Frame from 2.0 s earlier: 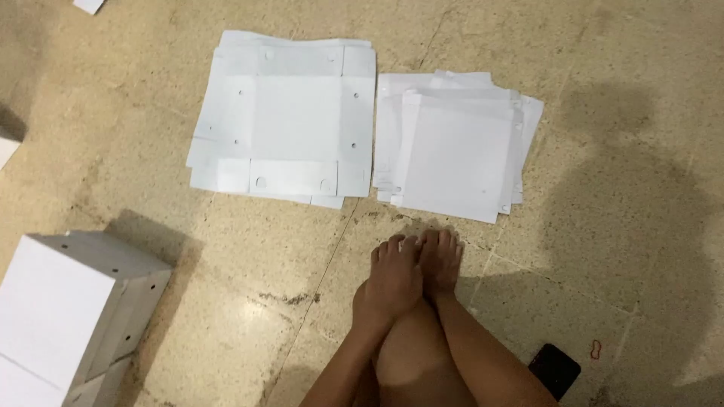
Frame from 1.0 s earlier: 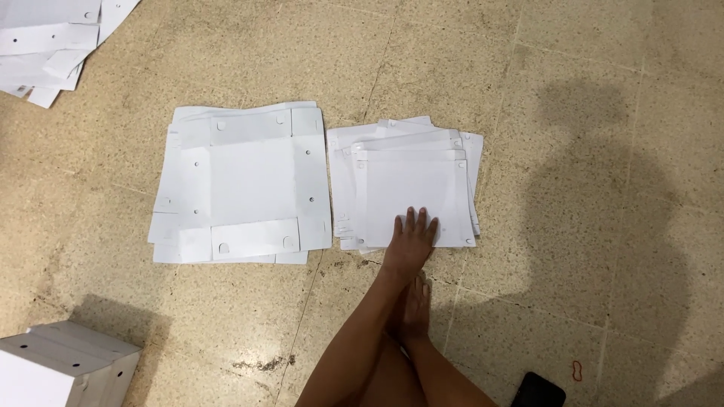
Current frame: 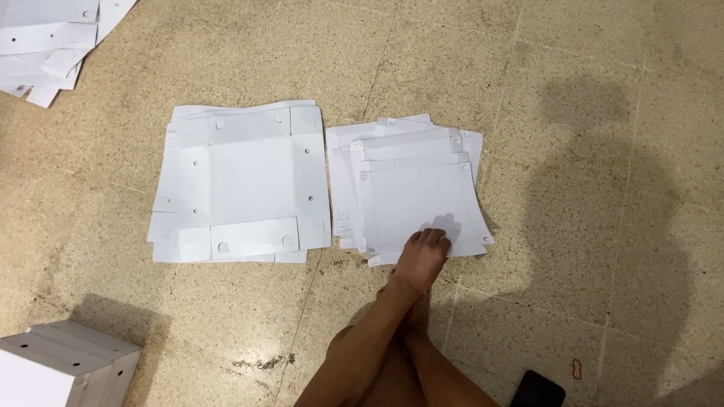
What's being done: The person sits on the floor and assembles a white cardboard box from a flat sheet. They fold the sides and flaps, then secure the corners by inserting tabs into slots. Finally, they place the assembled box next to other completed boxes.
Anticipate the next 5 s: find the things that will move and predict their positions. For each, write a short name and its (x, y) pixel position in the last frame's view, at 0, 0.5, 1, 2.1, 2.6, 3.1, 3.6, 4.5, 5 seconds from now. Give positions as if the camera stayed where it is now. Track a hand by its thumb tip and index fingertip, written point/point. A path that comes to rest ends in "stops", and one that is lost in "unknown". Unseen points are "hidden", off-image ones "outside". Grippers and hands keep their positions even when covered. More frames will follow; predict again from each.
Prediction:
white and grey cardboard lid sheet: (422, 208) (425, 202) (415, 176) (342, 192) (272, 292) (262, 333) (255, 373) outside outside
left hand: (442, 254)/(445, 244) (450, 240)/(452, 236) (420, 239)/(420, 231) (322, 251)/(314, 254) (255, 330)/(217, 325) (302, 328)/(278, 309) (281, 362)/(259, 342) outside outside
right hand: (390, 297)/(407, 273) (392, 297)/(408, 273) (386, 297)/(400, 273) (388, 295)/(390, 289) (386, 294)/(389, 290) (387, 297)/(389, 293) (385, 298)/(389, 294) (403, 274)/(403, 267) outside/(242, 400)

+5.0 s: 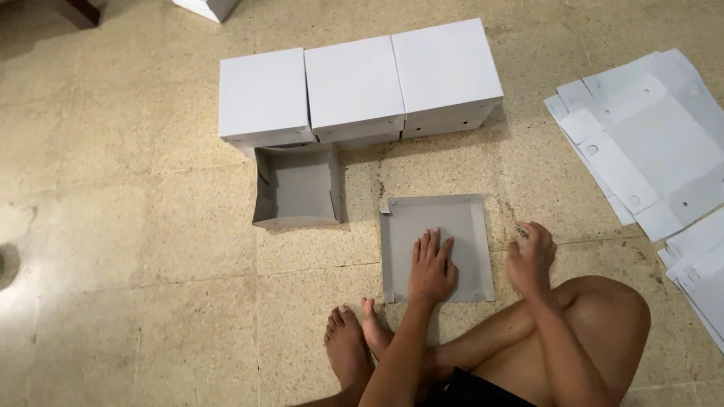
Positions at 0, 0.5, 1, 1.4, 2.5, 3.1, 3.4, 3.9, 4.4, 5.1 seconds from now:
white and grey cardboard lid sheet: (436, 249) (431, 252) (428, 241) (420, 225) stops
left hand: (450, 263)/(453, 240) (442, 265)/(444, 243) (443, 256)/(443, 229) (439, 236)/(439, 214) (459, 252)/(455, 228) (458, 251)/(456, 227) (458, 255)/(454, 231) (457, 256)/(453, 230) (457, 255)/(448, 227) (430, 237)/(415, 211)
right hand: (512, 244)/(522, 225) (480, 254)/(484, 243) (467, 255)/(470, 232) (471, 243)/(470, 226) (461, 217)/(462, 220) (462, 178)/(465, 190) (467, 218)/(468, 223) (463, 272)/(460, 271) (461, 214)/(460, 219) (455, 232)/(448, 215)

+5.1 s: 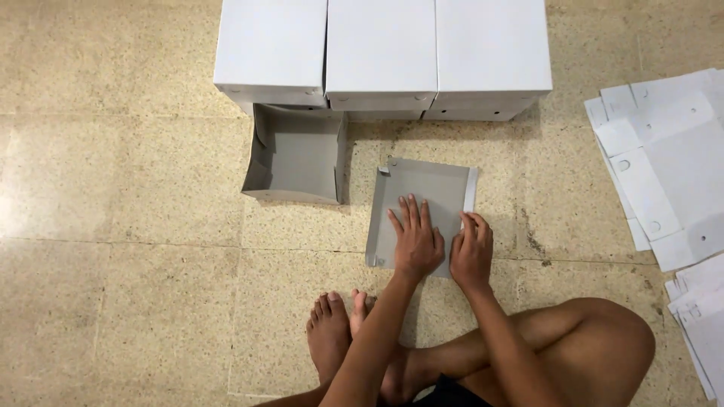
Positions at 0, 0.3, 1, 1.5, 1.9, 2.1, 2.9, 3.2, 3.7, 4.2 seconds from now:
white and grey cardboard lid sheet: (422, 217) (420, 218) (423, 218) (422, 221) (424, 235) stops
left hand: (437, 233)/(424, 202) (438, 227)/(420, 199) (390, 196)/(387, 167) (393, 200)/(394, 170) (401, 220)/(392, 187) (401, 228)/(397, 191) (405, 225)/(395, 189) stops
right hand: (465, 232)/(461, 213) (460, 231)/(461, 206) (456, 228)/(455, 200) (454, 230)/(457, 200) (462, 233)/(458, 210) (462, 241)/(467, 211) (465, 218)/(467, 189) stops

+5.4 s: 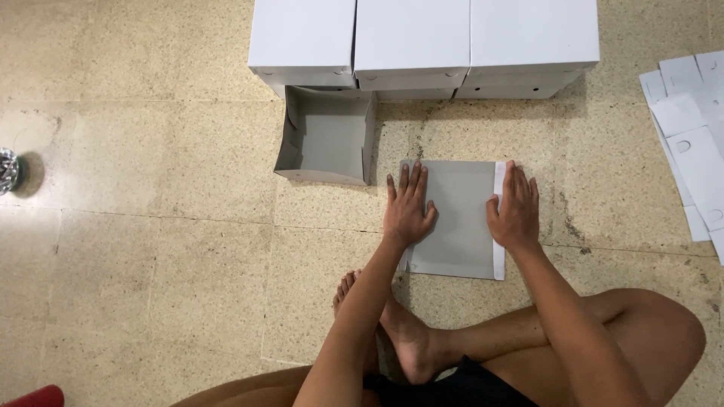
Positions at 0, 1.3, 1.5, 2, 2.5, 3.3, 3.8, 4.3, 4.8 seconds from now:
white and grey cardboard lid sheet: (454, 218) (453, 216) (451, 218) (444, 213) (461, 201) (460, 199) (470, 198) stops
left hand: (432, 205)/(426, 168) (432, 202)/(426, 166) (432, 204)/(428, 167) (414, 271)/(418, 208) (418, 250)/(426, 185) (428, 249)/(406, 204) (445, 248)/(427, 213) (425, 230)/(428, 213) (426, 227)/(426, 220)
right hand: (495, 198)/(509, 164) (492, 194)/(496, 167) (509, 244)/(509, 205) (497, 249)/(494, 215) (513, 241)/(509, 212) (507, 242)/(510, 209) (506, 238)/(510, 209) (502, 233)/(505, 203) (424, 194)/(425, 193)

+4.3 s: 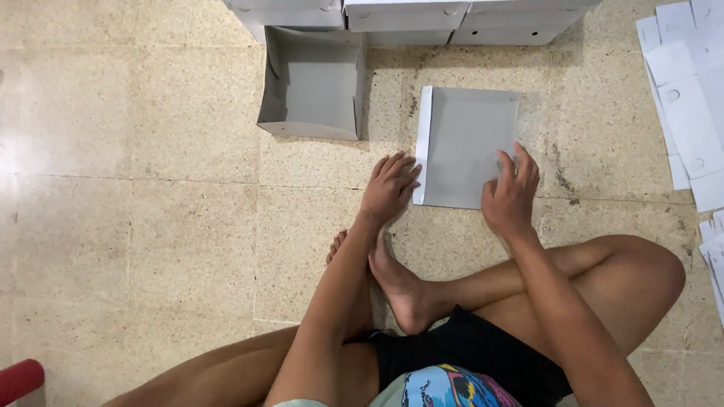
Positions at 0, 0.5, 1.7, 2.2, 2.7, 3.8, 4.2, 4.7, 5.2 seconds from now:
white and grey cardboard lid sheet: (465, 147) (464, 144) (464, 143) (469, 143) (465, 143) (480, 116) (483, 114) (477, 112) (476, 112)
left hand: (419, 184)/(421, 168) (419, 182)/(419, 175) (419, 181)/(415, 178) (419, 182)/(413, 178) (417, 181)/(422, 164) (446, 165)/(438, 139) (417, 165)/(428, 144) (411, 176)/(422, 153) (412, 157)/(421, 146)
right hand: (497, 184)/(500, 153) (417, 147)/(418, 147) (420, 166)/(422, 169) (424, 105)/(423, 108) (549, 221)/(548, 209) (496, 170)/(522, 142) (526, 164)/(535, 141) (521, 184)/(524, 153) (526, 183)/(522, 162)

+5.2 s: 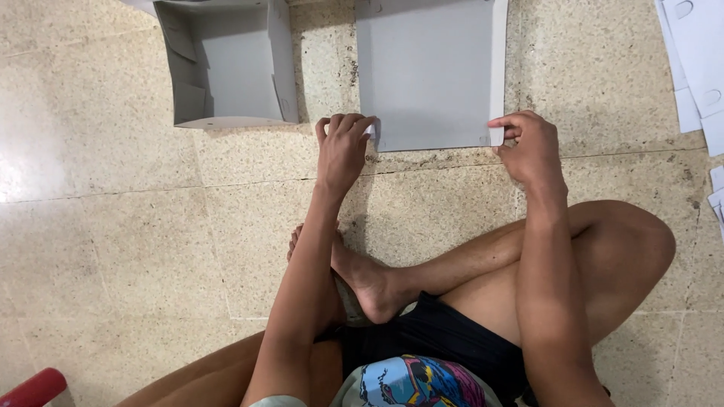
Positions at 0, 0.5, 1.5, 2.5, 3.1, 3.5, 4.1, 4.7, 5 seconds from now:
white and grey cardboard lid sheet: (430, 72) (429, 66) (432, 66) (432, 70) (429, 88) (424, 88) stops
left hand: (365, 136)/(372, 123) (370, 141)/(376, 143) (379, 145)/(377, 147) (394, 155)/(393, 142) (422, 169)/(430, 158) (424, 171)/(433, 154) (425, 170)/(428, 163) (422, 171)/(423, 161) (421, 171)/(419, 163)
right hand: (496, 153)/(490, 128) (501, 132)/(497, 124) (502, 138)/(499, 132) (507, 128)/(508, 108) (487, 127)/(499, 98) (446, 149)/(448, 145) (437, 163)/(436, 164) (471, 139)/(467, 139) (484, 122)/(485, 124)

